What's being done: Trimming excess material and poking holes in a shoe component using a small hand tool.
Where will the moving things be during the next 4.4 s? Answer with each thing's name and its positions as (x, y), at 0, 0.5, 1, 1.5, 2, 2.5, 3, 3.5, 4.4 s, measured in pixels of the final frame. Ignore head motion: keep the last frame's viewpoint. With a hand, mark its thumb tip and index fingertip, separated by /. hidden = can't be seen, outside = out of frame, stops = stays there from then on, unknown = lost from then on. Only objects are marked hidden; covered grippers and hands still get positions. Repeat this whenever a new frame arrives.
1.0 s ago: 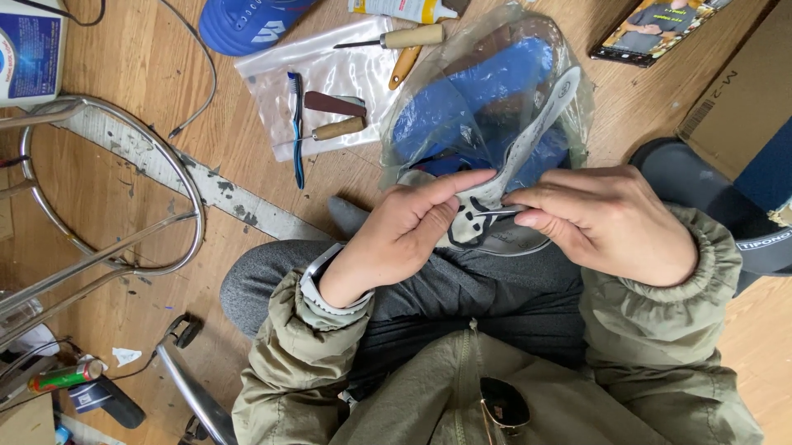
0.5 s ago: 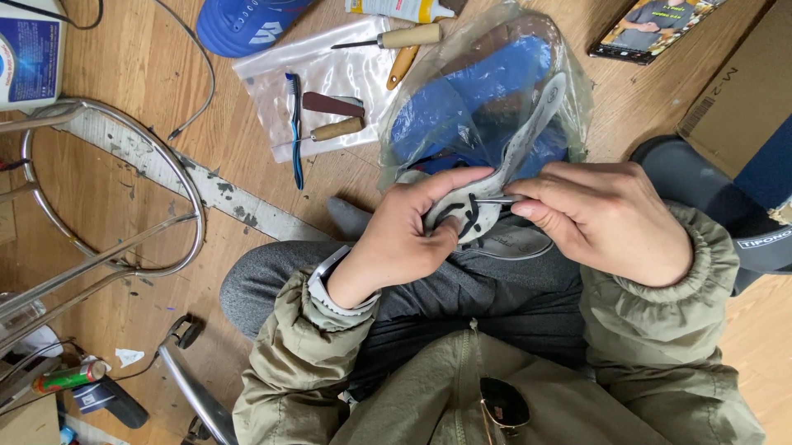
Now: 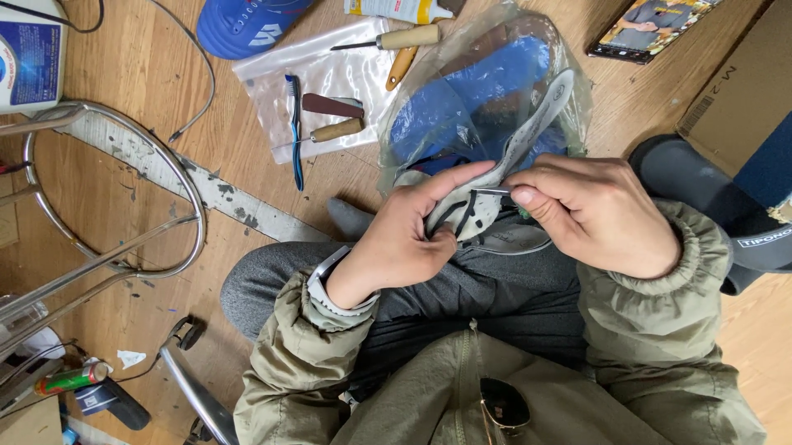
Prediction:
left hand: (440, 237)/(491, 168) (440, 234)/(492, 165) (441, 234)/(493, 167) (437, 235)/(489, 160) (461, 229)/(492, 168) stops
right hand: (517, 190)/(516, 188) (511, 193)/(522, 189) (507, 189)/(528, 197) (512, 196)/(512, 189) (511, 199)/(509, 189) (513, 200)/(511, 192) (507, 195)/(520, 183) (515, 200)/(515, 206) (513, 189)/(508, 191)

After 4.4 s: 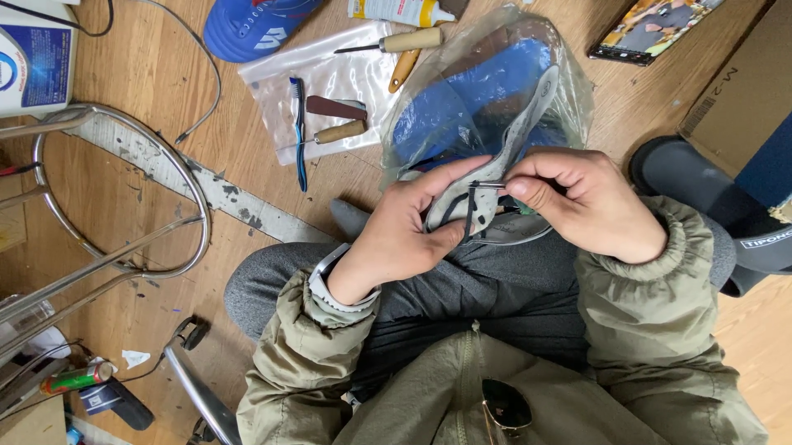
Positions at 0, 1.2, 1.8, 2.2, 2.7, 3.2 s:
small metal nail clipper: (500, 184) (503, 200) (503, 186) (501, 185) (511, 188) (506, 197)
left hand: (459, 230)/(487, 163) (456, 241)/(490, 165) (455, 240)/(491, 163) (456, 236)/(490, 161) (455, 240)/(491, 166) (456, 251)/(493, 164)
right hand: (512, 189)/(507, 191) (518, 199)/(515, 215) (516, 195)/(511, 198) (513, 194)/(509, 189) (511, 194)/(518, 188) (522, 204)/(509, 216)

